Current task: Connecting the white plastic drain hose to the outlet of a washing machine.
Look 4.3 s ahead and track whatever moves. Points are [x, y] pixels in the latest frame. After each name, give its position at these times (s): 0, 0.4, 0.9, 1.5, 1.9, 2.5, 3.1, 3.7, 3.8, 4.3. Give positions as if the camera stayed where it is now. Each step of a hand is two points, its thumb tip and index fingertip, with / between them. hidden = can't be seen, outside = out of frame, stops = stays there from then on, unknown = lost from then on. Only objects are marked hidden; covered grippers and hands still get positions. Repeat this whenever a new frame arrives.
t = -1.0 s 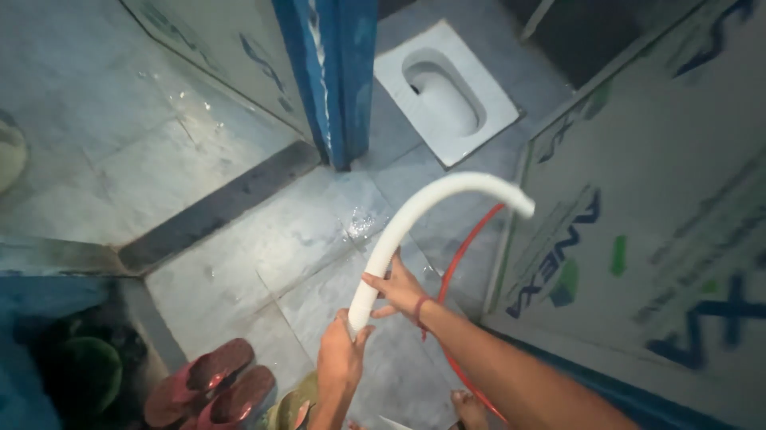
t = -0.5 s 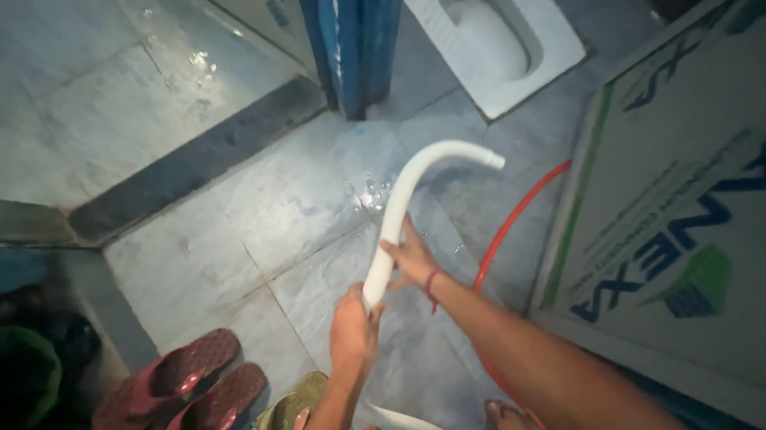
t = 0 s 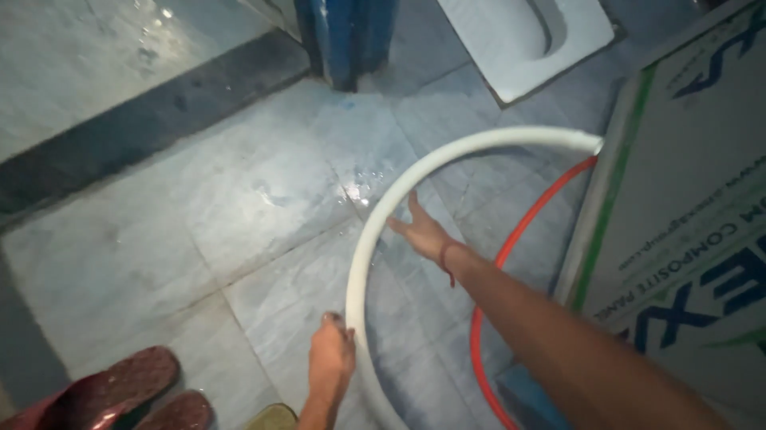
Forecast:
white plastic drain hose: [357, 281] [367, 299] [369, 269] stops
left hand: [350, 331]/[340, 322] [379, 349]/[351, 318] unknown
right hand: [391, 219]/[414, 189] [430, 269]/[456, 228] unknown

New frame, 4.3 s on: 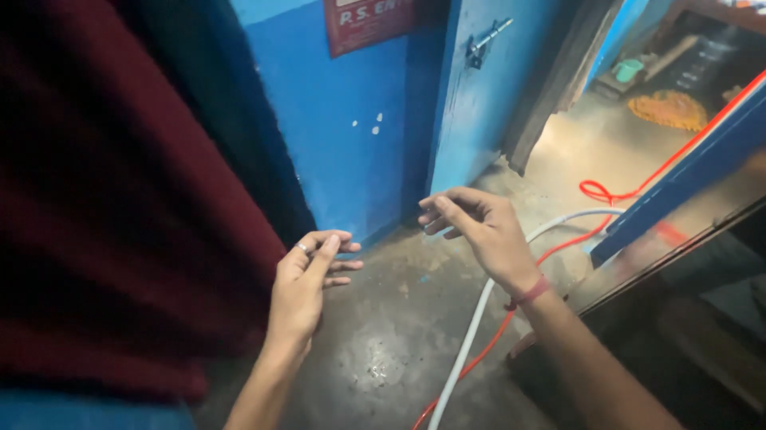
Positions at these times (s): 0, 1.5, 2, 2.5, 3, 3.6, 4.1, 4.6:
left hand: [331, 241]/[349, 241] outside/[614, 2] outside outside outside outside outside outside
right hand: [442, 202]/[426, 207] outside outside outside outside outside outside outside

